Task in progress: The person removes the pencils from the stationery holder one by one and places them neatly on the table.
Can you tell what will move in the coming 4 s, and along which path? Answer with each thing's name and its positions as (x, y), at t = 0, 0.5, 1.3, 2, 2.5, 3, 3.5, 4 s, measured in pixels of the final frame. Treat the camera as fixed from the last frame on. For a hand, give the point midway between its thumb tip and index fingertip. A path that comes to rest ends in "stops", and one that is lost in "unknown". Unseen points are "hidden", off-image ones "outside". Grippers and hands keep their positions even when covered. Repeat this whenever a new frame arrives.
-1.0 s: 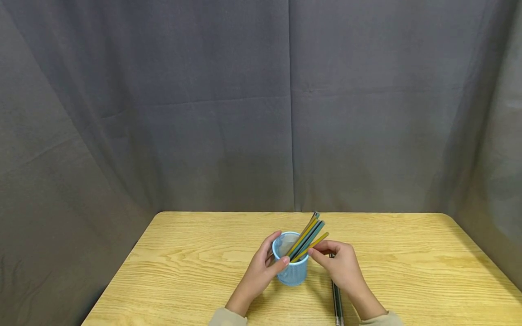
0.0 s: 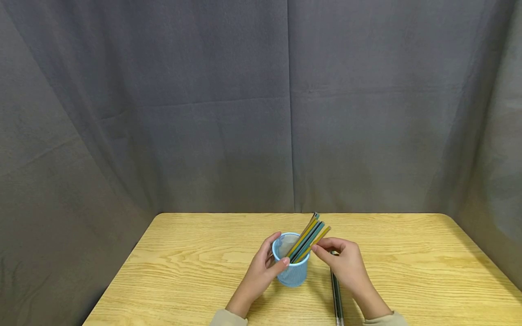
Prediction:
yellow pencil: (310, 247) (312, 246) (319, 240) (326, 235) (331, 232) (336, 235) (337, 238) (339, 244)
right hand: (311, 243) (314, 238) (322, 231) (328, 228) (332, 226) stops

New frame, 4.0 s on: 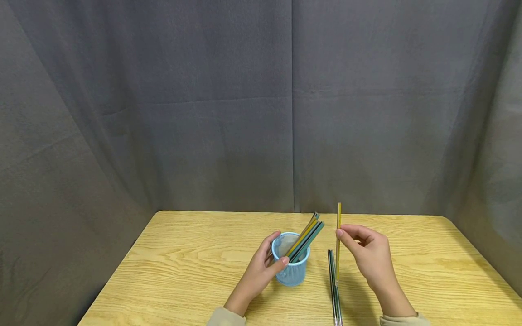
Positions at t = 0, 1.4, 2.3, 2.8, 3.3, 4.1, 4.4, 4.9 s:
yellow pencil: (338, 244) (342, 261) (343, 269) (342, 277) (341, 281) (340, 284) stops
right hand: (334, 226) (336, 239) (337, 246) (336, 252) (336, 259) (335, 263) stops

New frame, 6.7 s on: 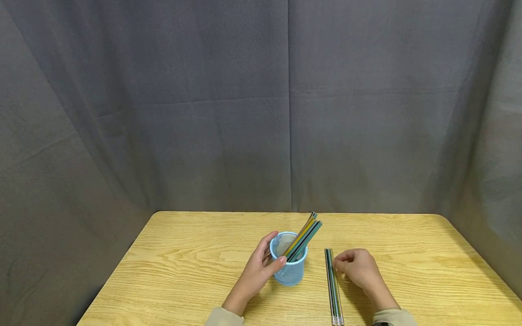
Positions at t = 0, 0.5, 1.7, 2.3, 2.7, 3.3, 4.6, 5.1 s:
right hand: (331, 258) (330, 252) (324, 237) (320, 235) (316, 236) (312, 239) (304, 241) (304, 242)

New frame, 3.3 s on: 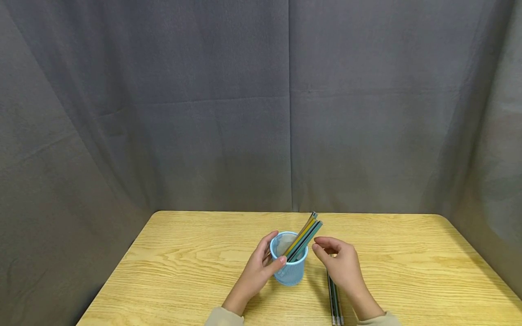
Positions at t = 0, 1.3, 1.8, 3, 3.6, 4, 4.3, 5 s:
teal pencil: (304, 245) (304, 245) (304, 247) (306, 247) (309, 243) (311, 241) (313, 240) (316, 237)

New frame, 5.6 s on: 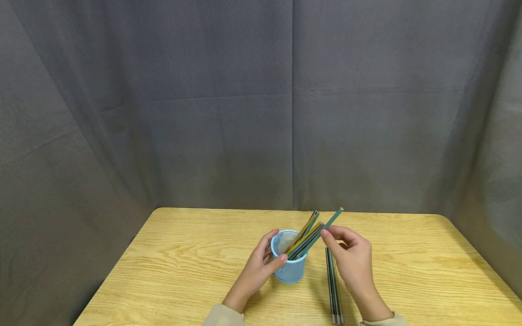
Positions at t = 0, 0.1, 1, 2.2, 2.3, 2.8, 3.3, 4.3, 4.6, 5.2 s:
teal pencil: (321, 232) (322, 231) (329, 227) (333, 231) (333, 233) (336, 238) (337, 241) (339, 245) (340, 248) (340, 255)
right hand: (320, 226) (321, 226) (327, 222) (331, 220) (331, 221) (332, 221) (332, 223) (334, 228) (334, 229) (335, 236)

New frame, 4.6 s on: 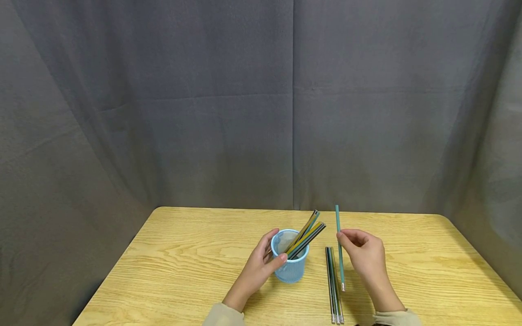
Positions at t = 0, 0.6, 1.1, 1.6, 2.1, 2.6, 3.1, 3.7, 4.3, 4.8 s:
teal pencil: (340, 247) (340, 254) (340, 259) (340, 264) (339, 268) (338, 274) (339, 276) (340, 279) (339, 281) (340, 284)
right hand: (334, 228) (335, 235) (334, 241) (335, 244) (334, 248) (334, 255) (334, 258) (334, 260) (335, 263) (336, 265)

